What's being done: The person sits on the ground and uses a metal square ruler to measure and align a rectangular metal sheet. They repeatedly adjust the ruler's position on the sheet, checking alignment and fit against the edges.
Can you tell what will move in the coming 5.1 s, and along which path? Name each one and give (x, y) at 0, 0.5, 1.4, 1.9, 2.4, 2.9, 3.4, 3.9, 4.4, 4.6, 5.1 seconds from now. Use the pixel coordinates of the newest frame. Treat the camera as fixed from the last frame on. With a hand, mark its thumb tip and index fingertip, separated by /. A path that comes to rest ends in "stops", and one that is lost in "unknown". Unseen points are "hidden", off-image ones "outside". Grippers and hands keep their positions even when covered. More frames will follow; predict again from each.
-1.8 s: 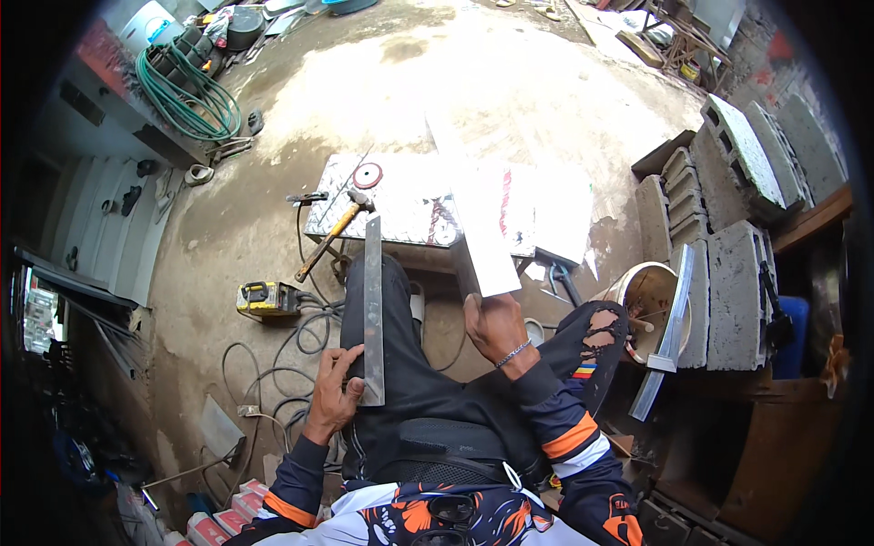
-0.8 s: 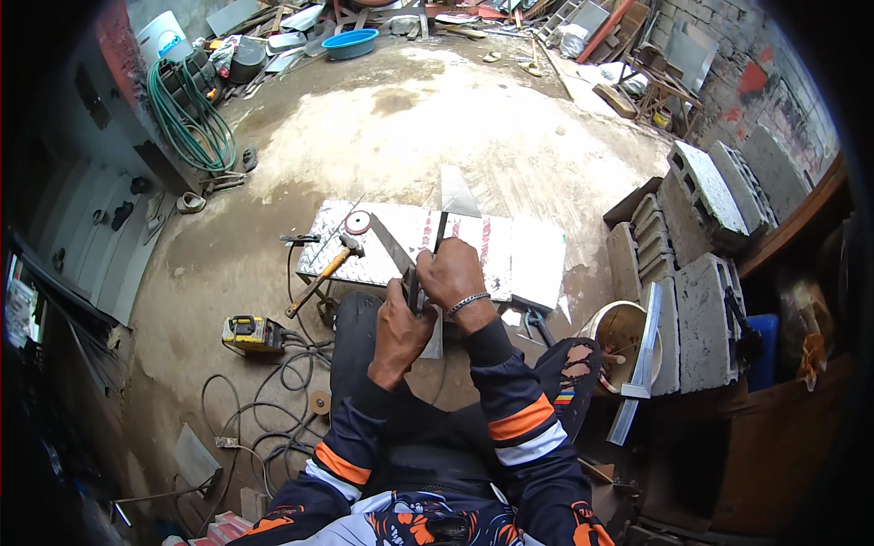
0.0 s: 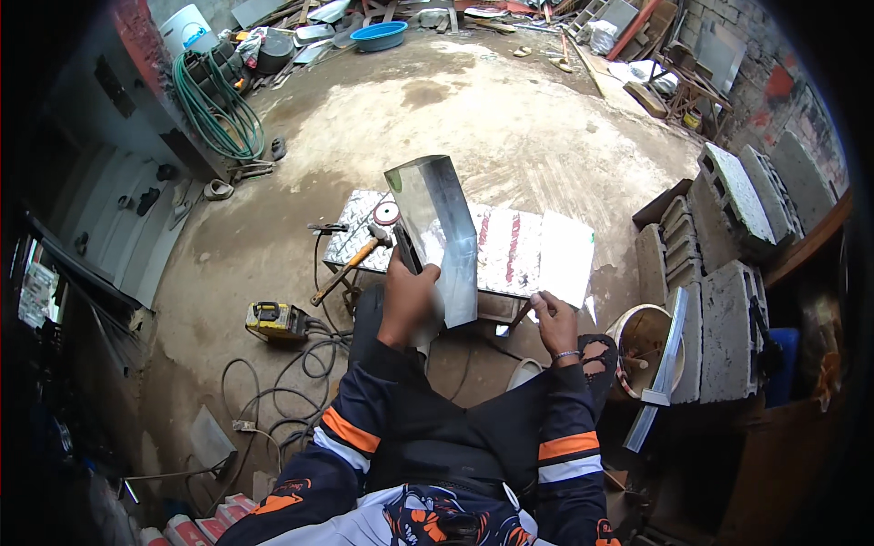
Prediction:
metal try square ruler: (407, 248) (385, 305) (419, 338) (380, 334) (375, 264) (431, 296) (439, 318) (448, 319) (458, 324) stops
folded galvanized metal sheet: (441, 235) (445, 265) (498, 279) (489, 266) (491, 270) (493, 277) (488, 282) (495, 285) (496, 278) stops
left hand: (430, 262)/(419, 250) (389, 280)/(397, 269) (416, 308)/(423, 305) (378, 308)/(386, 321) (402, 333)/(378, 294) (414, 342)/(412, 302) (427, 347)/(423, 314) (438, 354)/(444, 328) (454, 345)/(455, 342) (460, 341)/(459, 340) (464, 342)/(463, 344)
right hand: (528, 295)/(540, 293) (512, 308)/(549, 235) (526, 285)/(511, 233) (500, 258)/(505, 217) (504, 230)/(502, 214) (506, 224)/(504, 214) stops

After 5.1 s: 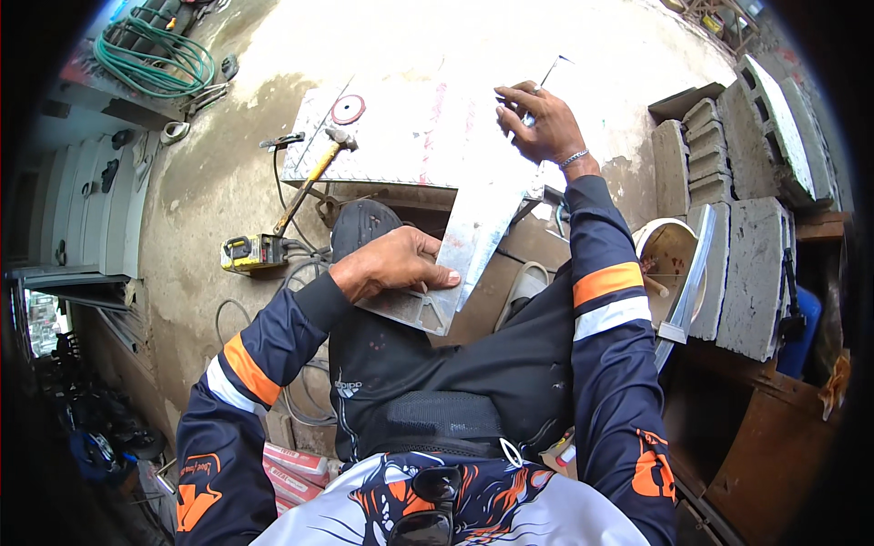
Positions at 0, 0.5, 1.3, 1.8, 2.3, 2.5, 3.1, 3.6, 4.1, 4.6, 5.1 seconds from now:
metal try square ruler: (459, 254) (450, 246) (458, 247) (483, 250) (473, 246) stops
folded galvanized metal sheet: (507, 184) (494, 182) (503, 172) (522, 171) (512, 169) (510, 170) (509, 173) (512, 176) (509, 193) stops
left hand: (458, 279)/(458, 277) (454, 278)/(455, 273) (469, 281)/(471, 277) (487, 289)/(492, 281) (479, 281)/(480, 282) (481, 281)/(479, 286) (482, 285)/(480, 290) (483, 284)/(480, 286) (478, 279)/(479, 276) stops
right hand: (500, 109)/(498, 92) (495, 109)/(496, 90) (508, 107)/(550, 75) (517, 137)/(562, 123) (507, 140)/(554, 121) (507, 140)/(555, 122) (509, 144)/(555, 121) (504, 144)/(551, 122) (500, 139)/(545, 122) stops

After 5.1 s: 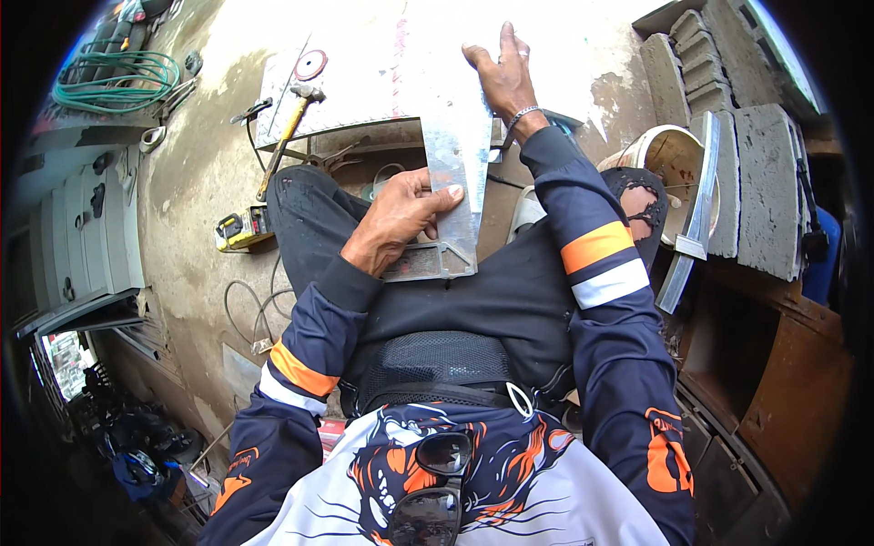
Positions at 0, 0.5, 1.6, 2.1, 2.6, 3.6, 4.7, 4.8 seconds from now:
folded galvanized metal sheet: (475, 102) (476, 103) (478, 106) (478, 108) (481, 107) (486, 76) (481, 68) (484, 68)
left hand: (462, 193)/(463, 194) (465, 194)/(466, 195) (468, 194)/(469, 195) (470, 194)/(470, 195) (470, 195)/(471, 195) (475, 209)/(472, 210) (474, 200)/(474, 192) (475, 201)/(475, 192)
right hand: (458, 47)/(509, 27) (458, 47)/(508, 27) (464, 49)/(511, 27) (466, 50)/(511, 28) (465, 51)/(513, 29) (488, 69)/(528, 41) (533, 46)/(544, 37) (538, 46)/(547, 35)

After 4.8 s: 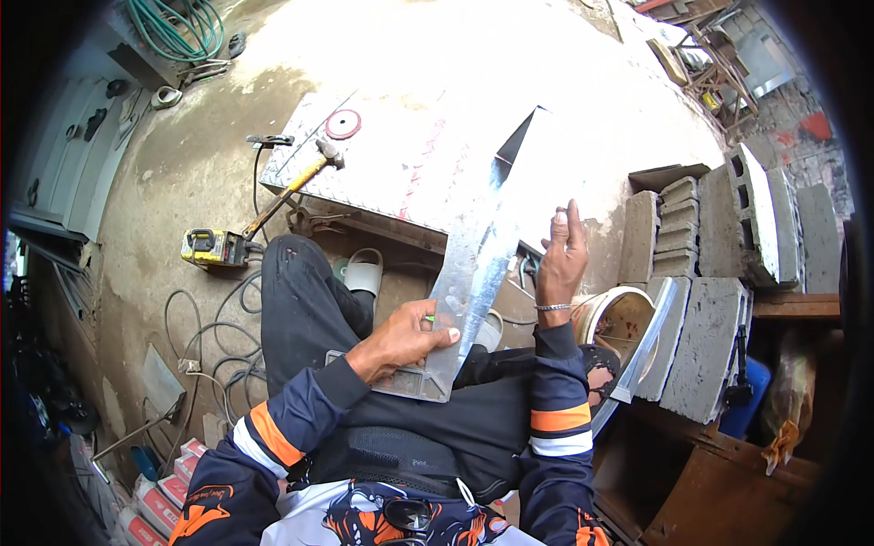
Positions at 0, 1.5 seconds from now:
right hand: (557, 215)/(565, 202) (460, 293)/(499, 274)

